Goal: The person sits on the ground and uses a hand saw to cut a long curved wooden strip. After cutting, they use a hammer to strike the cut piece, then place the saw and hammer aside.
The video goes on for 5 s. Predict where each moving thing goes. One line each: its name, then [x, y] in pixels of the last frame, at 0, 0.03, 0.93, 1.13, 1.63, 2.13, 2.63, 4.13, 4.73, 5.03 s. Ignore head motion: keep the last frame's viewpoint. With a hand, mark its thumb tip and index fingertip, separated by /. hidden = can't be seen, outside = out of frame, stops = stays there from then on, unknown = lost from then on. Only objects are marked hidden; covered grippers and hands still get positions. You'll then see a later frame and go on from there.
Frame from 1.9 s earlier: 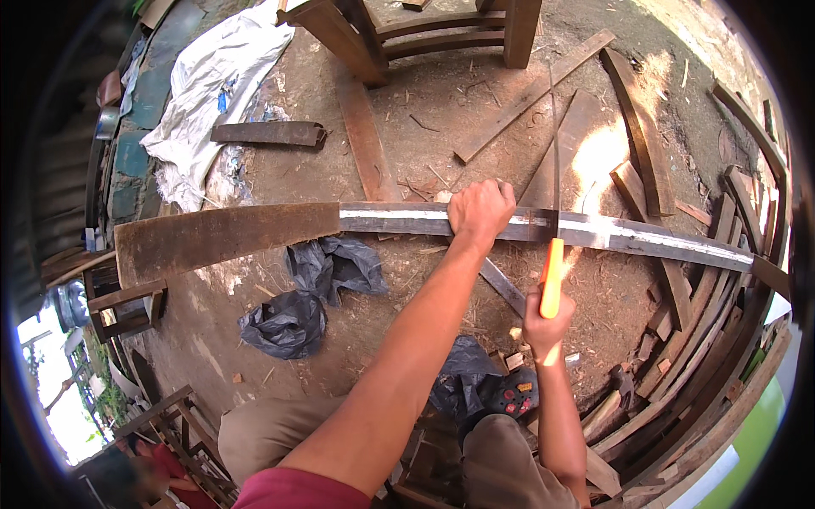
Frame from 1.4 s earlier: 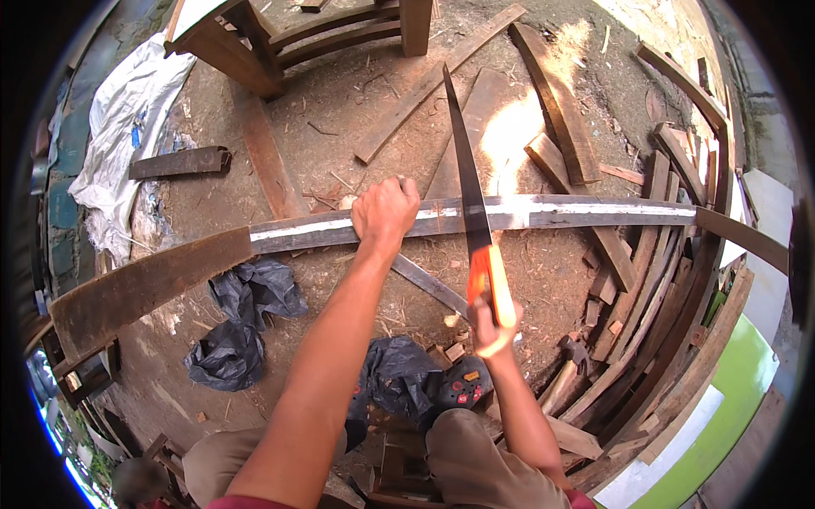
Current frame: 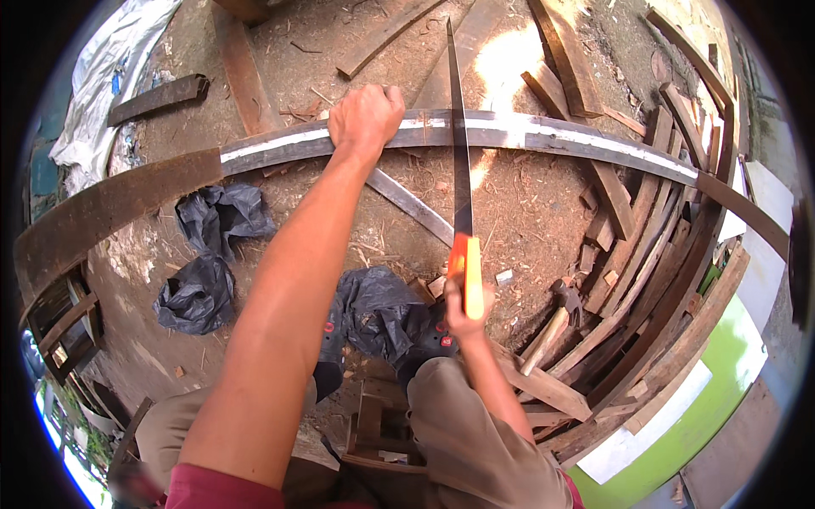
hand saw with orange handle: [462, 178] [463, 198] [469, 104] [461, 147] [468, 110] [468, 134] [467, 242] [465, 90] [462, 100] [474, 222]
right hand: [450, 280]/[449, 284] [449, 306]/[448, 307] [450, 204]/[453, 216] [449, 250]/[449, 256] [453, 211]/[457, 223] [451, 243]/[448, 249] [463, 347]/[462, 350] [456, 181]/[454, 191] [454, 187]/[453, 196] [456, 333]/[455, 329]

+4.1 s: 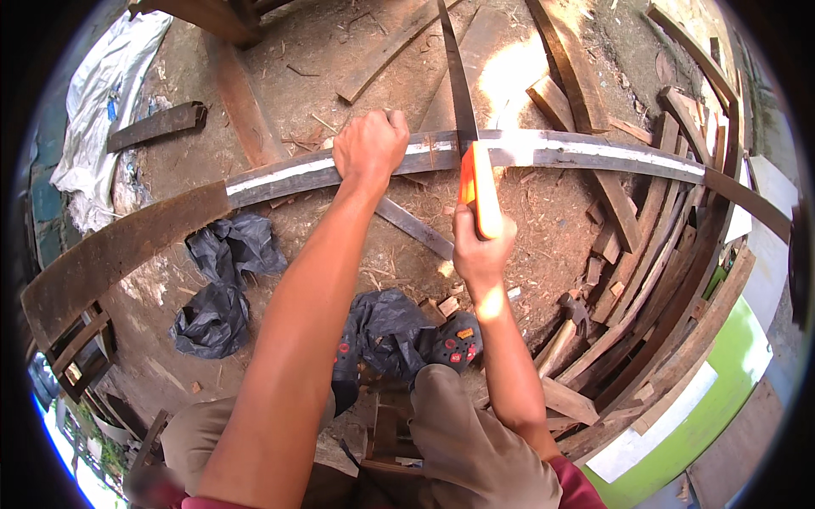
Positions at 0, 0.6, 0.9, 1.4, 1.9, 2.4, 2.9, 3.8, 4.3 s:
hand saw with orange handle: [463, 115] [460, 126] [479, 243] [478, 242] [479, 192] [459, 115] [463, 124] [477, 247] [486, 266]
right hand: [459, 210]/[457, 219] [457, 216]/[457, 225] [465, 353]/[464, 349] [465, 351]/[460, 348] [469, 304]/[466, 309] [454, 226]/[455, 237] [470, 231]/[467, 242] [467, 356]/[464, 357] [480, 362]/[479, 369]

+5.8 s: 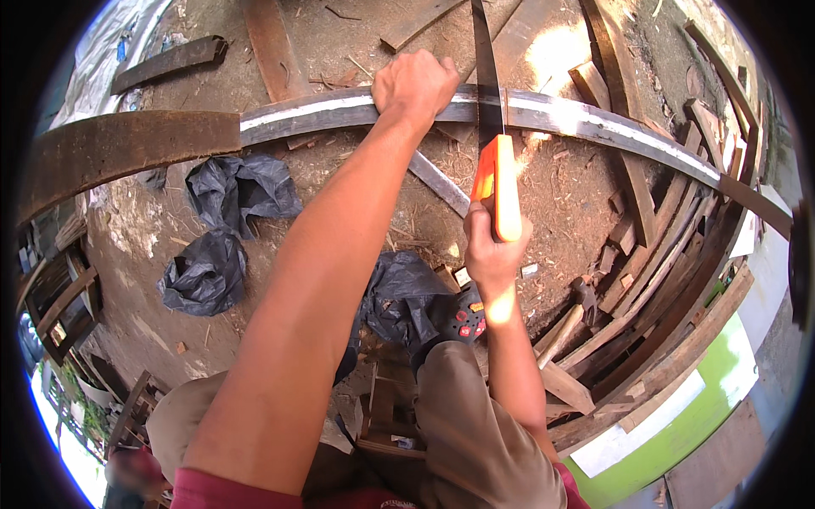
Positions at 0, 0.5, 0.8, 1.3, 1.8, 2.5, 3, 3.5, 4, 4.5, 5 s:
hand saw with orange handle: [490, 108] [498, 85] [499, 232] [495, 227] [492, 224] [499, 89] [569, 140] [495, 154] [496, 180] [497, 213] [505, 218]
left hand: [447, 61]/[424, 84] [446, 62]/[427, 85] [458, 66]/[435, 89] [452, 63]/[433, 92] [443, 66]/[422, 91] [442, 64]/[420, 85] [454, 66]/[433, 70] [448, 140]/[434, 87] [434, 124]/[433, 86] stops
right hand: [477, 213]/[471, 220] [481, 182]/[479, 199] [470, 342]/[469, 331] [475, 337]/[471, 329] [471, 340]/[469, 336] [482, 182]/[478, 199] [539, 250]/[541, 243] [479, 256]/[487, 256] [486, 276]/[493, 263] [495, 317]/[493, 299] [504, 322]/[502, 302]

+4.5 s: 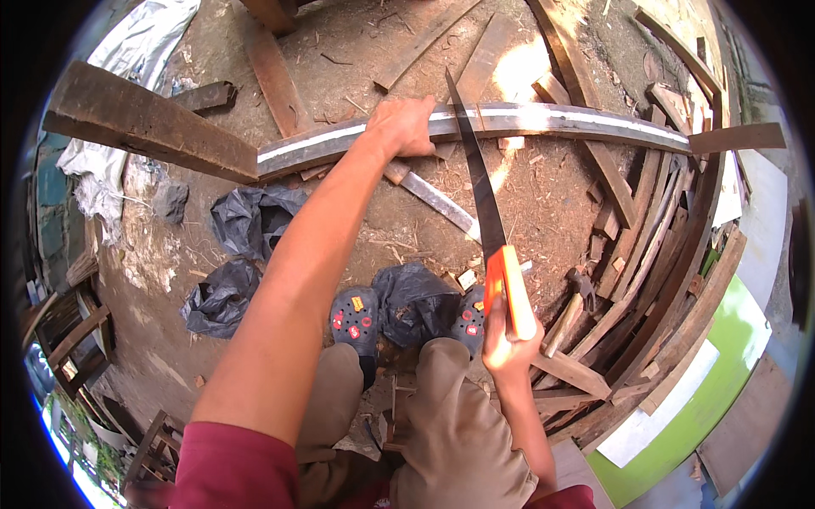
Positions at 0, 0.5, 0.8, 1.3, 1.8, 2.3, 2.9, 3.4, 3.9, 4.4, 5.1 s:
hand saw with orange handle: [486, 210] [495, 215] [487, 229] [487, 165] [479, 167] [490, 236] [479, 152] [551, 212] [532, 210] [532, 221] [516, 201]
left hand: [425, 138]/[419, 110] [426, 143]/[426, 116] [428, 146]/[422, 118] [430, 143]/[429, 115] [424, 146]/[421, 119] [420, 140]/[423, 116] [426, 140]/[421, 110] [426, 140]/[421, 107] [430, 143]/[418, 108] [448, 133]/[424, 109] [434, 100]/[418, 110]
right hand: [497, 299]/[494, 284] [507, 303]/[502, 287] [492, 308]/[487, 306] [494, 249]/[490, 255] [487, 251]/[483, 264] [495, 322]/[494, 320] [488, 229]/[488, 237] [529, 305]/[528, 311] [516, 300]/[515, 298] [512, 315]/[511, 323] [503, 297]/[503, 303]

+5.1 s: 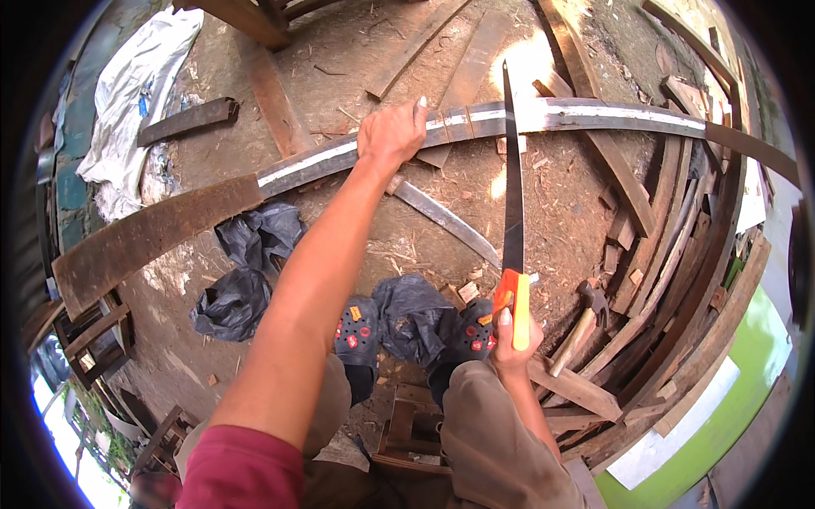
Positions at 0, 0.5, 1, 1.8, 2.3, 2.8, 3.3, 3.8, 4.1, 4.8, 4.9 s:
hand saw with orange handle: [514, 210] [490, 162] [483, 159] [482, 157] [507, 235] [507, 255] [555, 200] [465, 194] [465, 196] [488, 247] [469, 190]
long wooden strip with white stripe and end legs: [432, 127] [438, 125] [430, 125] [431, 126] [439, 126] [436, 130] [434, 126] [432, 127] [435, 126] [449, 125] [444, 127]
right hand: [499, 313]/[500, 319] [496, 255]/[496, 264] [498, 255]/[496, 260] [495, 253]/[492, 255] [510, 326]/[509, 320] [507, 330]/[506, 328] [537, 305]/[532, 308] [470, 287]/[471, 291] [468, 290]/[469, 292] [486, 342]/[480, 340] [480, 282]/[475, 286]

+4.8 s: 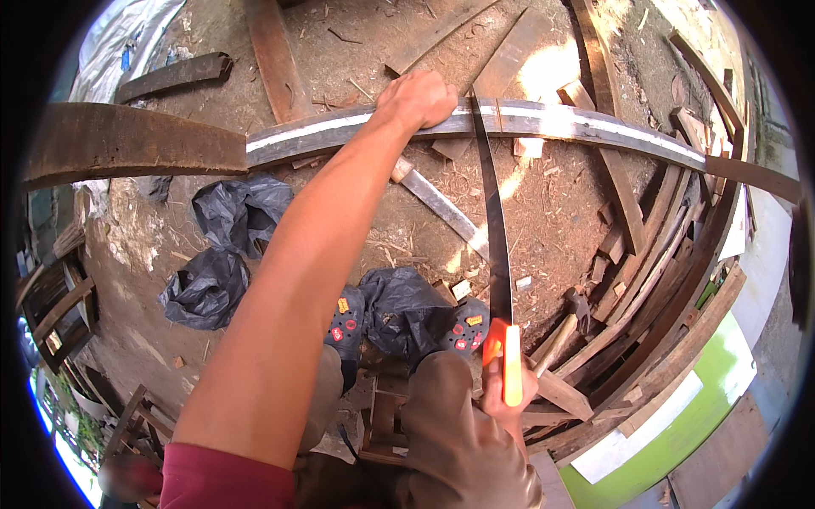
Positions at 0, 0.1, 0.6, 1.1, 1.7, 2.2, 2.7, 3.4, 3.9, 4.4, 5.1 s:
hand saw with orange handle: [498, 252] [485, 191] [477, 139] [474, 167] [489, 219] [475, 130] [474, 163] [483, 160] [476, 121] [479, 167] [488, 251]
long wooden strip with white stripe and end legs: [461, 117] [456, 118] [448, 115] [444, 117] [456, 118] [452, 118] [444, 114] [452, 119] [454, 118] [448, 116] [455, 121]
left hand: [445, 90]/[427, 107] [442, 90]/[425, 105] [431, 91]/[416, 98] [433, 94]/[420, 106] [443, 87]/[422, 101] [441, 85]/[426, 101] [431, 88]/[418, 92] [444, 92]/[426, 102] stops
right hand: [489, 347]/[483, 346] [486, 287]/[480, 291] [479, 252]/[475, 260] [475, 281]/[473, 283] [486, 311]/[483, 299] [478, 238]/[478, 238] [482, 263]/[480, 268] [490, 260]/[484, 261] [480, 242]/[478, 255] [480, 279]/[478, 282] [484, 353]/[482, 345]

